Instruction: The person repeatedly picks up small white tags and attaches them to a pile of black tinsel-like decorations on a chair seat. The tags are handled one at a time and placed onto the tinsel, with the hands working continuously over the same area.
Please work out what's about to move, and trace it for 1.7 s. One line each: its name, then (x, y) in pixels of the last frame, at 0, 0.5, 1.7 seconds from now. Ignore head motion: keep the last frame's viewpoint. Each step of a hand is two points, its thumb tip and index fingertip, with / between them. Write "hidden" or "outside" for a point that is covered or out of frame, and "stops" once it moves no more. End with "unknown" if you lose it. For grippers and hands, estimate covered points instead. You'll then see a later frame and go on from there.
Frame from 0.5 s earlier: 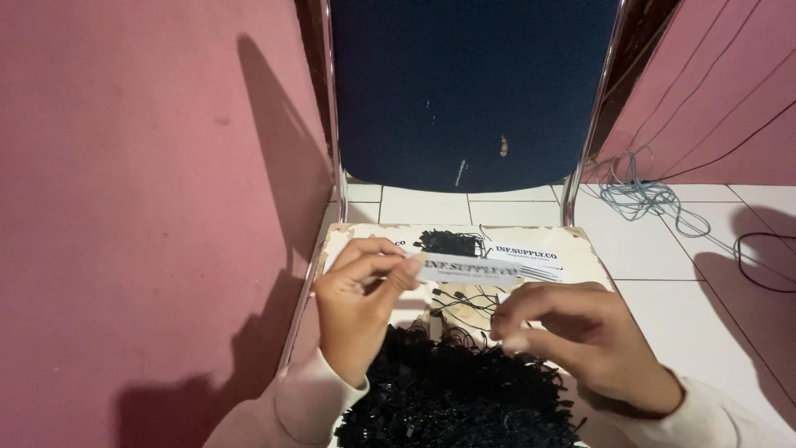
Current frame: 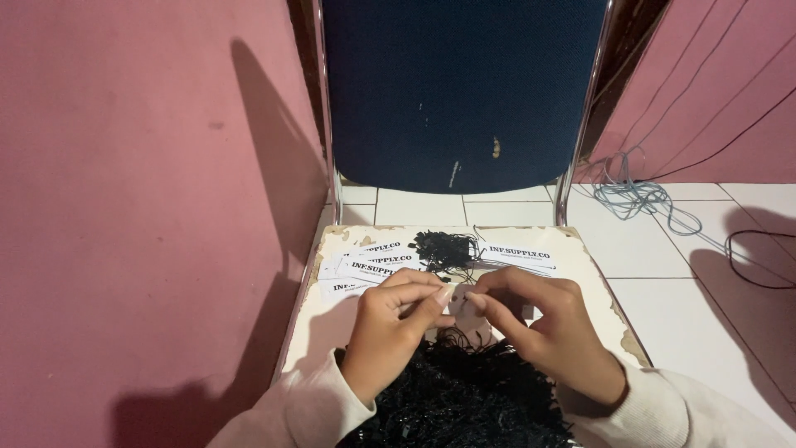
white printed tag: (488, 305) (486, 308) (499, 318)
thin black tag string: (465, 299) (465, 301) (464, 320)
left hand: (450, 297)/(457, 293) (452, 298)/(462, 300) (451, 302)/(465, 310)
right hand: (474, 299)/(474, 299) (473, 300)/(475, 296) (469, 316)/(471, 319)

